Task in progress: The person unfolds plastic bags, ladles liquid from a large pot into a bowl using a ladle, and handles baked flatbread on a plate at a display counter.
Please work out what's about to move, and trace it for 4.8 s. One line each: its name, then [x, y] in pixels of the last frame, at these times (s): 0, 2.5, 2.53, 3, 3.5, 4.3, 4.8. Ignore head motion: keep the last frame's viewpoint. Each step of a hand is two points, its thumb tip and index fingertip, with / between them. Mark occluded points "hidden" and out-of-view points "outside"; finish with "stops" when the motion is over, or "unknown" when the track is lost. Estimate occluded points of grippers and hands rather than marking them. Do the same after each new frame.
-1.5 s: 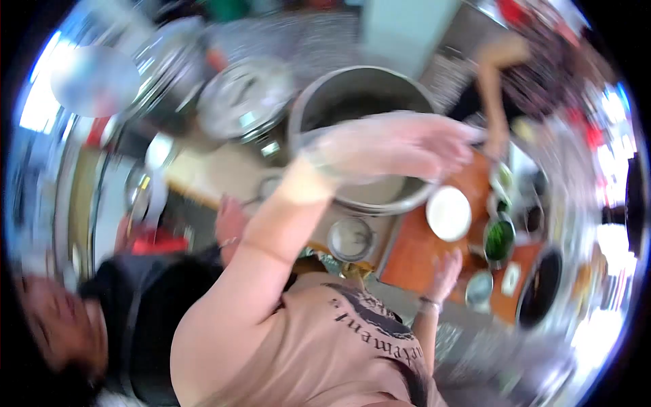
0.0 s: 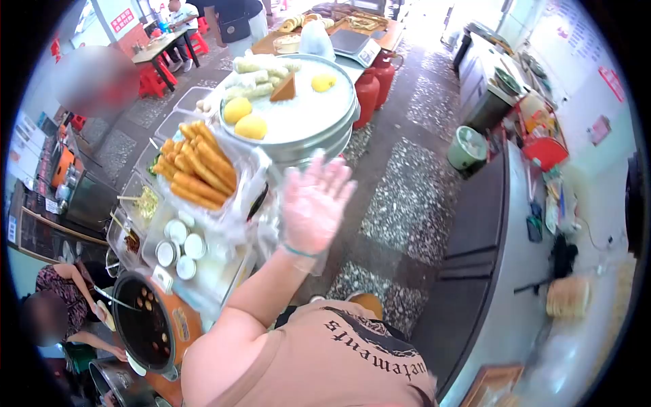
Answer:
left hand: [284, 168]/[320, 153] outside outside outside/[411, 1] outside outside outside
right hand: [423, 360]/[417, 360] [444, 18]/[444, 18] [442, 15]/[442, 15] [449, 29]/[448, 29] [426, 2]/[426, 3] [421, 8]/[420, 8] [421, 5]/[421, 5]

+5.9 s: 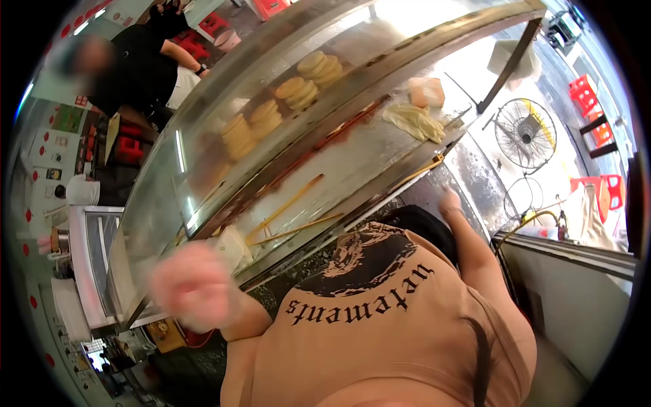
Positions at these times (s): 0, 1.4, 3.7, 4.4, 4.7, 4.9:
white rectangular plate: hidden hidden hidden [247, 274] [271, 254] [272, 250]
left hand: [192, 284]/[185, 244] [125, 341]/[107, 346] [87, 375]/[89, 379] [235, 301]/[230, 292] [253, 276]/[253, 265] [259, 282]/[261, 275]
right hand: [440, 197]/[440, 190] [362, 150]/[358, 132] [268, 253]/[273, 235] [275, 259]/[268, 244] [284, 226]/[276, 215] [289, 155]/[289, 151]

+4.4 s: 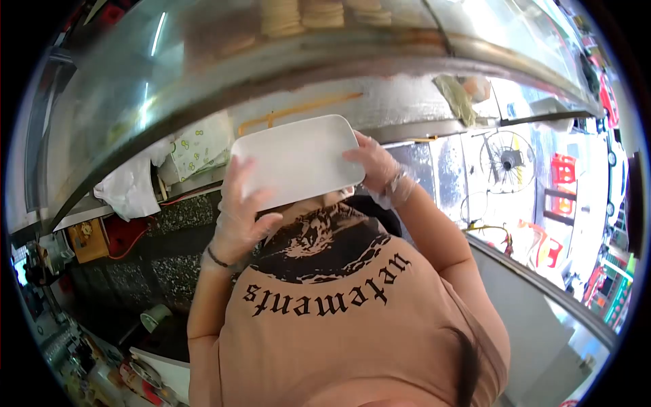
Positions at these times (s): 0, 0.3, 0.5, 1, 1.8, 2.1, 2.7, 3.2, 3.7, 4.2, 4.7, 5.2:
white rectangular plate: [297, 162] [300, 152] [292, 149] [306, 177] [288, 130] [307, 114] [286, 139] [223, 194] [185, 249] [159, 261] [62, 277] [48, 158]
round golden flatbread: hidden hidden hidden hidden hidden [303, 117] [283, 144] [220, 203] [184, 256] [156, 270] [65, 294] [44, 167]
left hand: [269, 198]/[267, 181] [266, 172]/[265, 158] [263, 183]/[263, 176] [285, 206]/[280, 201] [260, 157]/[269, 148] [272, 141]/[283, 131] [251, 173]/[258, 159] [196, 234]/[202, 217] [167, 275]/[170, 263] [139, 291]/[142, 276] [67, 317]/[63, 294] [30, 186]/[37, 172]
right hand: [343, 154]/[329, 134] [342, 123]/[335, 108] [363, 58]/[359, 55] [317, 13]/[314, 6] [300, 18]/[294, 9] [299, 93]/[283, 83] [420, 24]/[413, 13] [319, 51]/[313, 35] [126, 266]/[100, 238] [236, 82]/[194, 23] [269, 35]/[231, 13] [256, 44]/[202, 21]

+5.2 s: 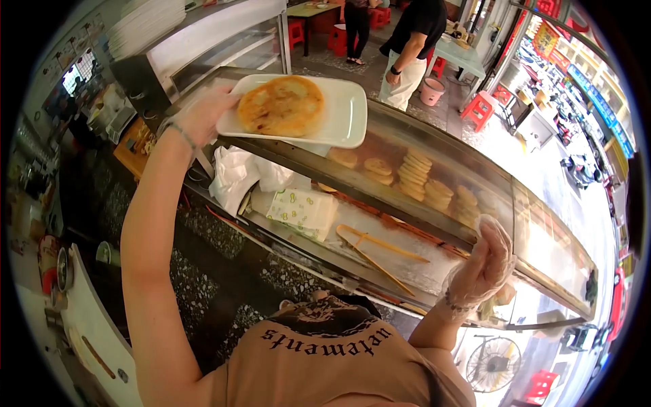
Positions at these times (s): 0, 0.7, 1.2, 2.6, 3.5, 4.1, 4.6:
white rectangular plate: [292, 110] [308, 118] stops
round golden flatbread: [281, 107] [295, 113] stops
left hand: [243, 88]/[252, 90] [232, 77]/[233, 78] [231, 81]/[233, 78] [231, 79]/[230, 80] [235, 75]/[231, 74] [229, 80]/[229, 79] [236, 80]/[236, 80]
right hand: [484, 239]/[483, 223] [486, 245]/[485, 230] [487, 248]/[486, 231] [489, 253]/[489, 242] [540, 285]/[539, 274] [541, 278]/[537, 272] [541, 278]/[536, 270]

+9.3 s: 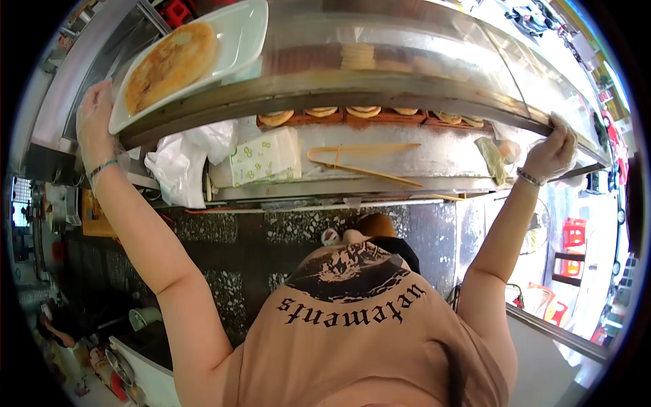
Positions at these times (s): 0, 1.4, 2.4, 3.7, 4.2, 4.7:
bamboo tongs: [363, 161] [364, 159] [379, 151] stops
right hand: [562, 125]/[552, 114] [368, 177]/[367, 168] [392, 176]/[387, 169] unknown

